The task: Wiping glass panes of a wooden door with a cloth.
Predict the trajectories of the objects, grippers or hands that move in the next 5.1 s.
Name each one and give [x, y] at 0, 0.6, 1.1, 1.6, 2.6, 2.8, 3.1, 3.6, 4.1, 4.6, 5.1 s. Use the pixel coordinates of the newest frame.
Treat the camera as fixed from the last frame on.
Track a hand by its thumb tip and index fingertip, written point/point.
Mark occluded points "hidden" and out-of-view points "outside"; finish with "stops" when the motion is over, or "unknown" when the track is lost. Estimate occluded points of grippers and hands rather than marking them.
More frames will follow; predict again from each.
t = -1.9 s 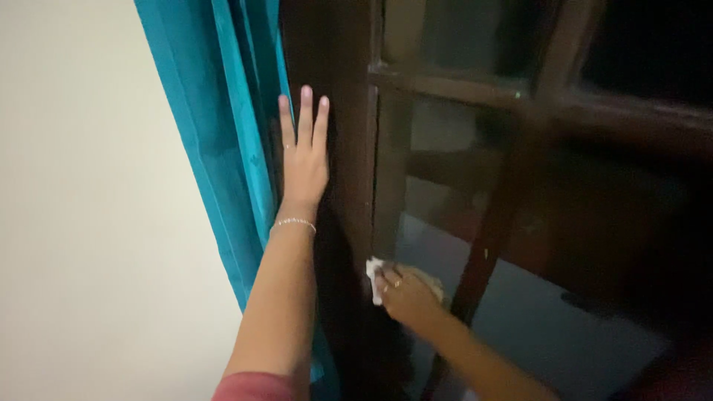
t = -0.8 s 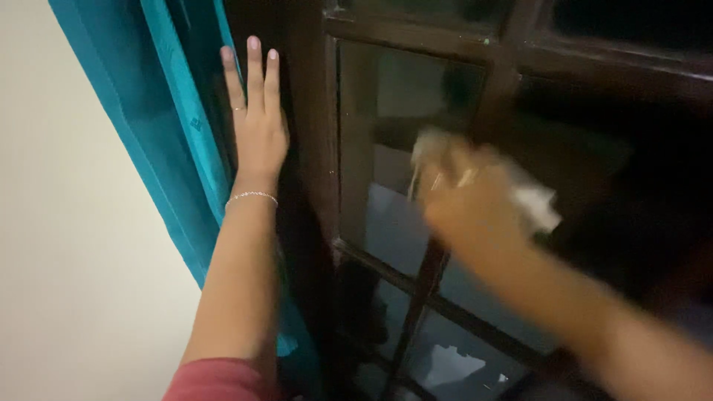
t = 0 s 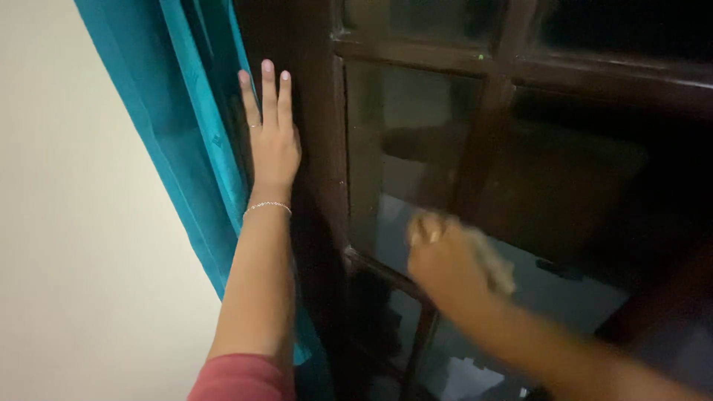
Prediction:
dirty white cloth: [474, 254] [469, 215] [459, 272] [414, 228] [378, 264] [373, 233] [403, 99] [372, 269] [392, 276] [366, 250] [390, 150]
left hand: [278, 116]/[286, 72] [276, 119]/[284, 73] [268, 113]/[276, 68] [263, 111]/[269, 63] [262, 120]/[266, 72] [269, 118]/[276, 74] [270, 116]/[278, 74] [285, 138]/[279, 98] [366, 277]/[389, 257] [350, 238]/[356, 226] [398, 146]/[396, 112]
right hand: [445, 267]/[440, 256] [440, 214]/[444, 182] [438, 281]/[426, 252] [391, 243]/[386, 213] [352, 278]/[346, 264] [354, 251]/[350, 241] [383, 109]/[373, 88] [354, 282]/[353, 272] [395, 254]/[410, 232] [516, 277]/[537, 260] [535, 268]/[566, 254]

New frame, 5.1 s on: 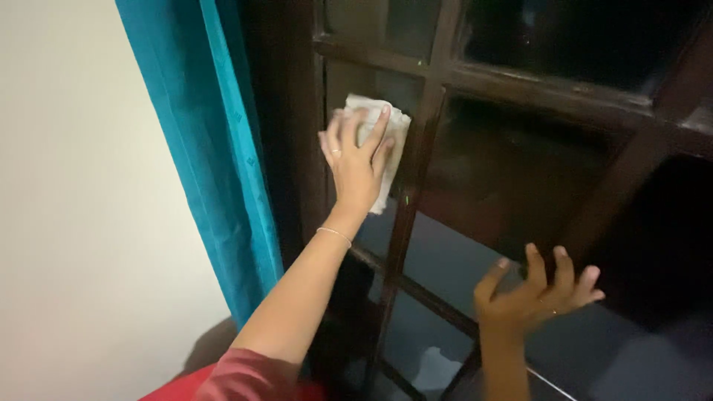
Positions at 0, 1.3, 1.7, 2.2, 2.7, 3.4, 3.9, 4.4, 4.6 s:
dirty white cloth: [379, 145] [379, 133] [367, 199] [367, 229] [377, 144] [367, 144] [337, 202] [319, 116] [302, 112]
left hand: [387, 141]/[386, 109] [388, 124]/[388, 108] [381, 189]/[381, 181] [383, 220]/[381, 210] [390, 129]/[389, 120] [374, 132]/[370, 109] [338, 184]/[334, 177] [322, 98]/[314, 88] [309, 94]/[302, 88]
right hand: [507, 263]/[535, 251] [525, 282]/[520, 260] [532, 284]/[544, 265] [534, 275]/[542, 262] [543, 281]/[555, 270] [542, 272]/[550, 261] [543, 288]/[553, 279] [556, 284]/[565, 274] [559, 296]/[569, 286]

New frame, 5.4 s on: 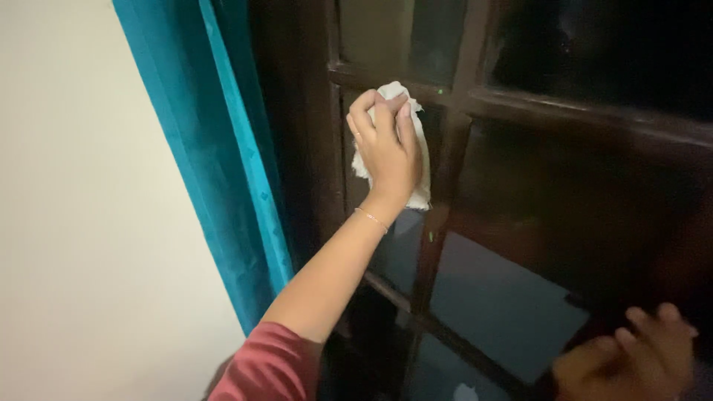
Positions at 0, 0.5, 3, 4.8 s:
dirty white cloth: [397, 143] [398, 274] [384, 264] [425, 153]
left hand: [407, 116]/[397, 102] [416, 262]/[409, 256] [384, 243]/[374, 234] [438, 118]/[427, 112]

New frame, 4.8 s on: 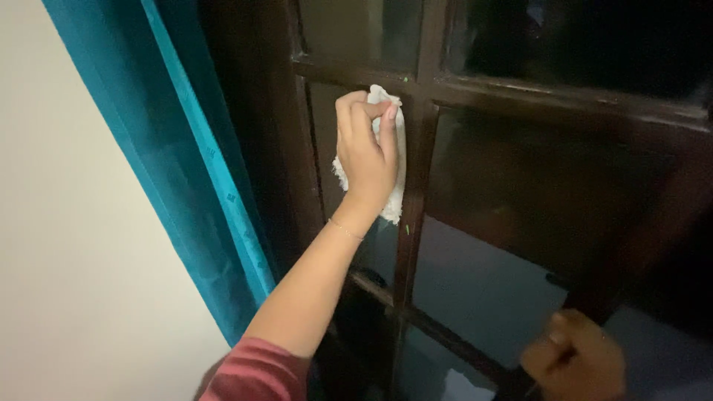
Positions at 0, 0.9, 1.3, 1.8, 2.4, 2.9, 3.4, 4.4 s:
dirty white cloth: [379, 154] [401, 211] [408, 264] [477, 210] [503, 215] [436, 188] [464, 297] [465, 317]
left hand: [389, 114]/[376, 107] [423, 190]/[411, 187] [423, 243]/[412, 234] [525, 207]/[516, 193] [550, 182]/[544, 177] [469, 153]/[454, 150] [495, 313]/[485, 313] [482, 304]/[478, 297]
right hand: [554, 356]/[551, 350] [516, 294]/[512, 289] [508, 289]/[506, 281] [516, 288]/[521, 280] [506, 306]/[511, 297] [507, 307]/[514, 303] [538, 330]/[565, 334] [544, 355]/[586, 363]

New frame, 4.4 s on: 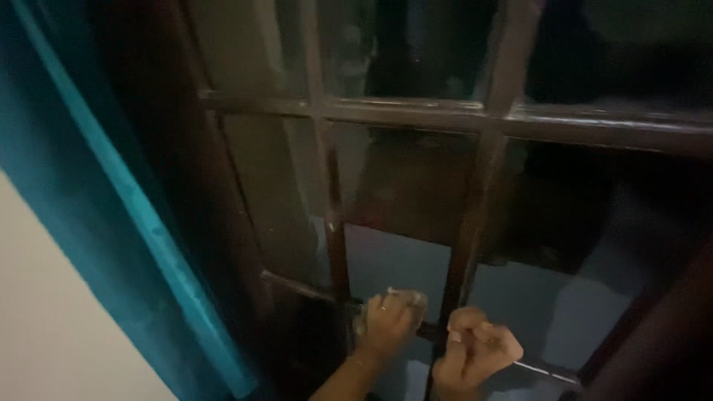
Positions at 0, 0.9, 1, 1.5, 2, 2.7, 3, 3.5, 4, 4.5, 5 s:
dirty white cloth: [396, 312] [386, 339] [394, 337] [394, 355] [377, 382] outside outside outside outside outside outside
left hand: [408, 295]/[403, 290] [410, 322]/[405, 321] [406, 322]/[399, 316] [356, 312]/[369, 319] [358, 319]/[370, 324] [367, 349]/[365, 344] [377, 358]/[372, 346] [402, 397]/[404, 374] outside/[421, 380] [329, 397]/[378, 387] outside
right hand: [461, 326]/[490, 323] [490, 343]/[498, 337] [481, 339]/[491, 333] [398, 325]/[413, 312] [375, 344]/[387, 343] [398, 369]/[391, 376] [416, 380]/[407, 371] outside outside [400, 388]/[384, 394] outside

